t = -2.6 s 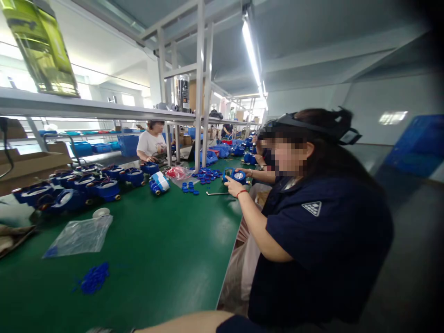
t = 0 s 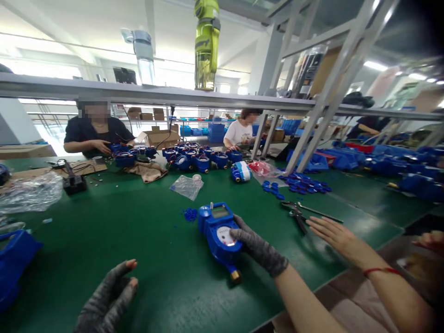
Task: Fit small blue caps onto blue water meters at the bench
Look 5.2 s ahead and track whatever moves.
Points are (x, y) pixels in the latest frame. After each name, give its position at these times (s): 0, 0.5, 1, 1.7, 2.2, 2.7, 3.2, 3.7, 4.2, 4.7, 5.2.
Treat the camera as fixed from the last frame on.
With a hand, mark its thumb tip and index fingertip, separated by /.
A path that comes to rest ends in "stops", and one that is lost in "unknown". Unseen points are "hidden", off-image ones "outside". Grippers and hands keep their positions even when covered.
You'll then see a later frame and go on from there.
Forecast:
blue water meter with LCD and white dial: (220, 236) (159, 289) (162, 277) (160, 282) (162, 277) (164, 275) (162, 276) (162, 276) (162, 275) (162, 276) (142, 277)
left hand: (138, 281)/(131, 261) (156, 299)/(126, 274) (175, 313)/(188, 311) (175, 320)/(186, 313) (175, 319)/(186, 314) (178, 316)/(188, 320) (176, 312)/(185, 315) (177, 310)/(185, 315) (176, 310)/(186, 314) (178, 312)/(185, 316) (174, 323)/(183, 318)
right hand: (228, 235)/(220, 218) (185, 223)/(183, 222) (174, 223)/(174, 223) (182, 276)/(180, 277) (187, 299)/(179, 282) unknown

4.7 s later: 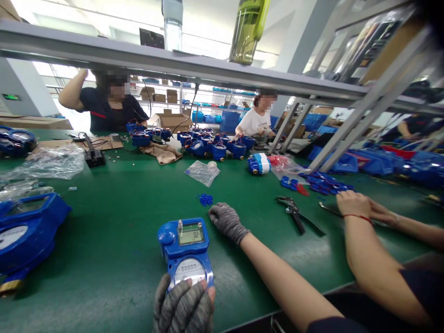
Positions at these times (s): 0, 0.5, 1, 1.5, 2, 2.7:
blue water meter with LCD and white dial: (186, 254) (169, 253) (171, 248) (171, 243) (187, 250) (188, 251)
left hand: (203, 290)/(211, 295) (202, 300)/(211, 297) (144, 284)/(143, 270) (208, 304)/(206, 294) (195, 294)/(203, 298) (192, 290)/(203, 297)
right hand: (211, 214)/(210, 214) (170, 265)/(170, 259) (169, 279)/(172, 268) (171, 282)/(167, 271) (213, 214)/(212, 214) (215, 216)/(214, 217)

